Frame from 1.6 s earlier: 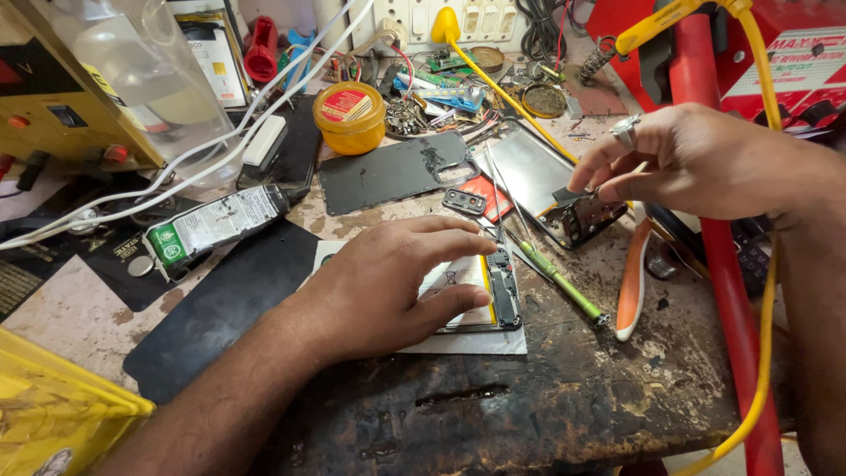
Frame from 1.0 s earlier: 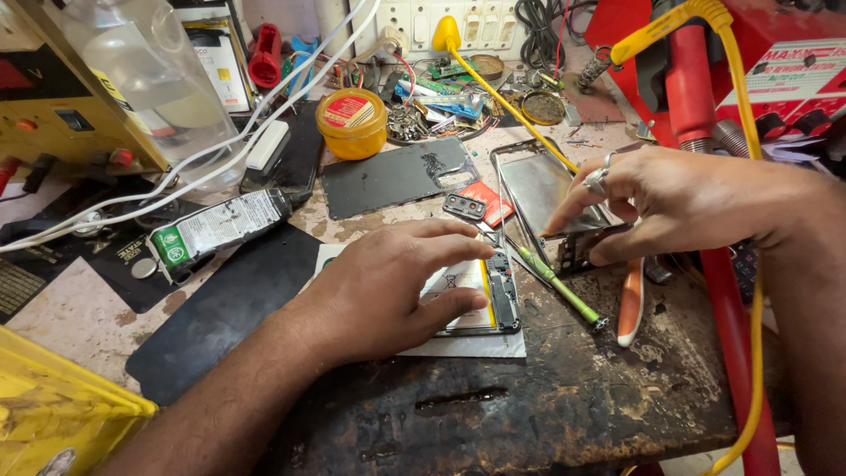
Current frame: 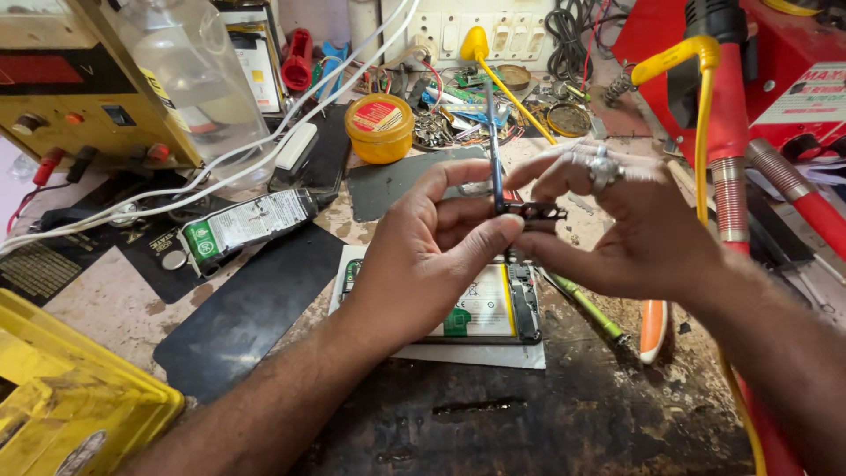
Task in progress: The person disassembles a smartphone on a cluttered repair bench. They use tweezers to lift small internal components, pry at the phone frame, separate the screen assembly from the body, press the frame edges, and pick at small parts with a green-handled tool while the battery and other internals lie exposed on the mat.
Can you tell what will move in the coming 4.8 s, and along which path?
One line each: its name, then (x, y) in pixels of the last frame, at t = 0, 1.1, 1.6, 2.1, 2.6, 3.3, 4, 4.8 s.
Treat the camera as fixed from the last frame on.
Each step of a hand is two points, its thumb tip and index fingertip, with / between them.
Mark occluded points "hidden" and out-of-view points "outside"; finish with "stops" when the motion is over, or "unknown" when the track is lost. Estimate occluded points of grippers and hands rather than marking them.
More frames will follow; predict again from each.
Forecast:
phone frame with silver plate: (496, 152) (623, 212) (592, 187) (499, 169) (490, 184) (521, 218) stops
small black motherboard cover: (531, 212) (599, 270) (586, 233) (590, 221) (586, 239) (573, 259) (591, 246) (605, 261)
left hand: (517, 220)/(496, 166) (618, 276)/(628, 227) (582, 257)/(592, 216) (469, 198)/(466, 172) (494, 208)/(481, 204) (558, 253)/(570, 247) (587, 262)/(584, 239) (600, 276)/(593, 271)
right hand: (510, 243)/(534, 197) (637, 310)/(670, 294) (604, 271)/(606, 238) (608, 234)/(618, 214) (614, 262)/(627, 276) (595, 269)/(583, 224) (614, 259)/(634, 240) (636, 270)/(630, 250)

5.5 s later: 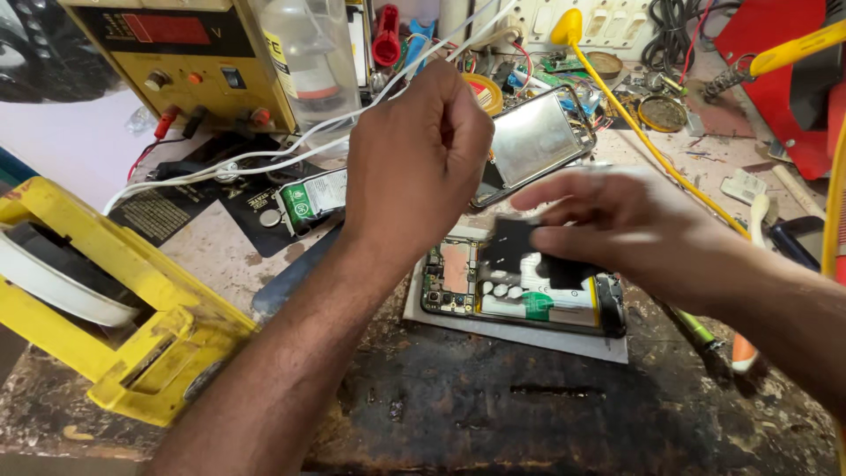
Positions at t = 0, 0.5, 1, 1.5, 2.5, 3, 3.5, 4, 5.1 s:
phone frame with silver plate: (529, 144) (529, 144) (529, 144) (529, 144) (536, 183) (550, 198) (548, 211) (584, 188) (566, 201)
small black motherboard cover: (516, 254) (445, 295) (455, 308) (458, 307) (497, 326) stops
metal tweezers: (582, 173) (582, 173) (582, 173) (582, 173) (582, 173) (696, 287) (710, 288) (675, 259) (675, 259)
left hand: (472, 110)/(455, 127) (451, 159)/(445, 165) (447, 306)/(432, 263) (447, 320)/(439, 270) (495, 218)/(448, 183) (516, 230)/(484, 212) (515, 240)/(493, 234) (512, 209)/(506, 199) (515, 201)/(510, 170)
right hand: (539, 242)/(522, 213) (455, 282)/(455, 260) (471, 285)/(480, 267) (501, 283)/(493, 259) (601, 199)/(626, 169) (643, 263)/(664, 238) (656, 249)/(669, 225) (711, 143)/(730, 140) (579, 279)/(605, 230)

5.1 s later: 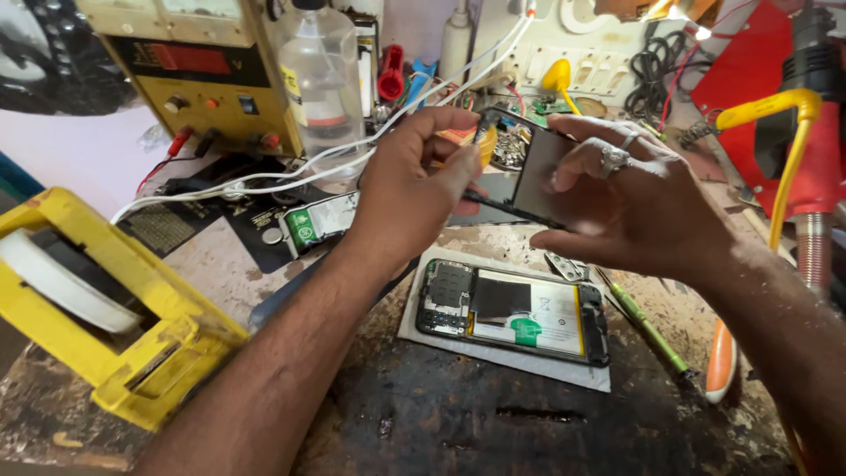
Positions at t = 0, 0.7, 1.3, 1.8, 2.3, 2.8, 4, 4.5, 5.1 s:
phone frame with silver plate: (539, 176) (543, 245) (499, 272) (563, 213) (542, 229) (541, 235) (503, 282) (500, 285) (498, 293)
left hand: (477, 154)/(475, 124) (463, 128)/(456, 125) (442, 342)/(412, 186) (418, 255)/(414, 250) (429, 267)/(420, 264) (424, 265)/(414, 256) (483, 313)/(453, 231) (466, 338)/(453, 239) (463, 336)/(456, 247)
right hand: (544, 244)/(571, 189) (558, 297)/(546, 225) (512, 325)/(503, 264) (565, 219)/(560, 181) (538, 268)/(575, 247) (554, 281)/(530, 188) (520, 333)/(507, 268) (524, 330)/(498, 270) (516, 329)/(485, 287)

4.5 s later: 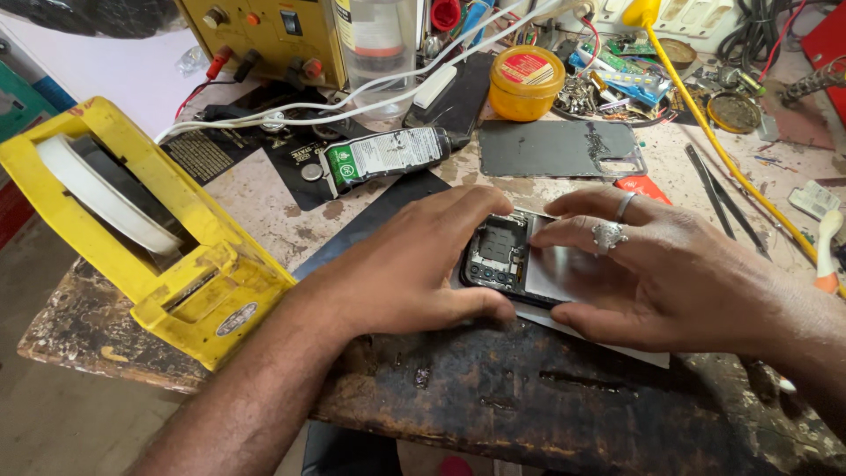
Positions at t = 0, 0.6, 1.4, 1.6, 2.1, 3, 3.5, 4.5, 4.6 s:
phone frame with silver plate: (555, 264) (552, 273) (552, 280) (549, 282) (548, 283) (557, 287) (564, 289) stops
left hand: (510, 321)/(502, 205) (506, 319)/(505, 215) (510, 325)/(507, 188) (505, 325)/(503, 188) (504, 344)/(506, 265) (509, 344)/(504, 281) (502, 274)/(500, 222) (507, 287)/(523, 206) (499, 291)/(508, 230)
right hand: (576, 317)/(551, 246) (567, 315)/(534, 263) (557, 321)/(527, 273) (553, 320)/(527, 263) (553, 331)/(544, 251) (552, 340)/(538, 261) (561, 338)/(551, 257) (598, 370)/(577, 266) (604, 379)/(566, 267)

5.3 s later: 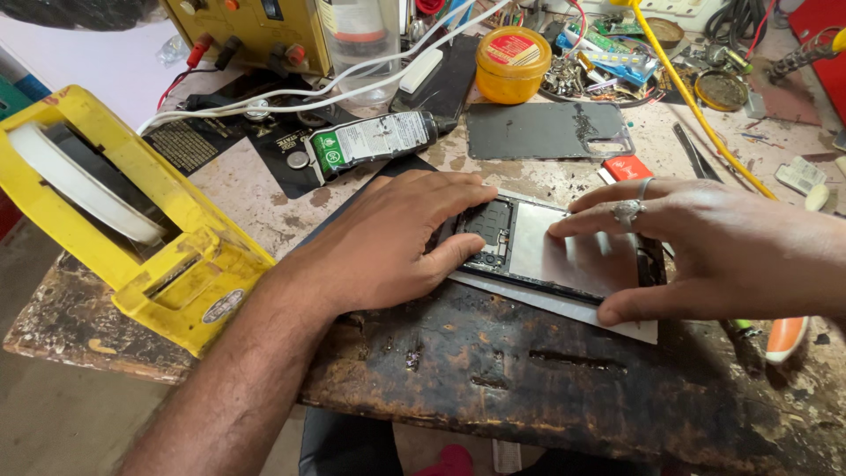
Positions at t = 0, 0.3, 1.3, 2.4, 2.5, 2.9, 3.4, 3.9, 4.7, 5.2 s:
phone frame with silver plate: (549, 250) (552, 246) (551, 240) (586, 184) (608, 162) (653, 125) (653, 108) (576, 121) (557, 137) (567, 147)
small black motherboard cover: (488, 231) (488, 231) (488, 231) (543, 136) (568, 111) (646, 46) (647, 25) (597, 38) (585, 74) (602, 97)
opened smartphone body with battery: (549, 254) (549, 254) (547, 250) (572, 196) (586, 177) (624, 145) (631, 132) (560, 140) (552, 156) (567, 168)
white padded envelope: (542, 300) (542, 300) (542, 300) (542, 300) (542, 300) (542, 300) (553, 207) (516, 236) stops
left hand: (480, 247)/(488, 188) (487, 256)/(490, 188) (504, 266)/(504, 231) (542, 198)/(501, 141) (568, 151)/(563, 151) (605, 51)/(620, 66) (600, 100)/(628, 110) (553, 69)/(571, 51) (533, 54)/(560, 37) (549, 81)/(580, 64)
right hand: (601, 323)/(553, 225) (583, 318)/(545, 230) (553, 302)/(560, 221) (573, 254)/(586, 124) (578, 244)/(618, 94) (613, 195)/(701, 56) (611, 164)/(672, 41) (628, 125)/(628, 70) (629, 127)/(602, 115) (660, 103)/(656, 71)

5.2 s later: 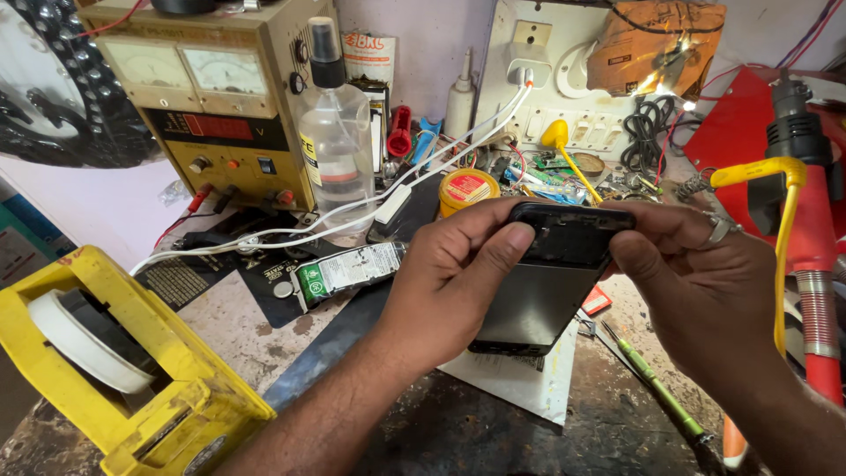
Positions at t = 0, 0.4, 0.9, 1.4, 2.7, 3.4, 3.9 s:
phone frame with silver plate: (545, 282) (544, 286) (546, 297) (540, 286) (536, 285) (565, 248) (602, 192)
small black motherboard cover: (568, 241) (561, 244) (567, 261) (561, 239) (550, 231) hidden hidden
opened smartphone body with battery: (545, 282) (544, 286) (546, 297) (540, 286) (536, 285) (565, 243) (602, 182)
left hand: (523, 234)/(546, 215) (517, 236)/(544, 211) (527, 245)/(544, 226) (509, 243)/(525, 197) (509, 239)/(536, 214) (546, 292)/(540, 226) (487, 239)/(485, 193)
right hand: (618, 241)/(609, 214) (621, 245)/(605, 221) (655, 237)/(616, 230) (627, 224)/(597, 215) (618, 237)/(597, 216) (626, 235)/(611, 214) (702, 180)/(665, 175)

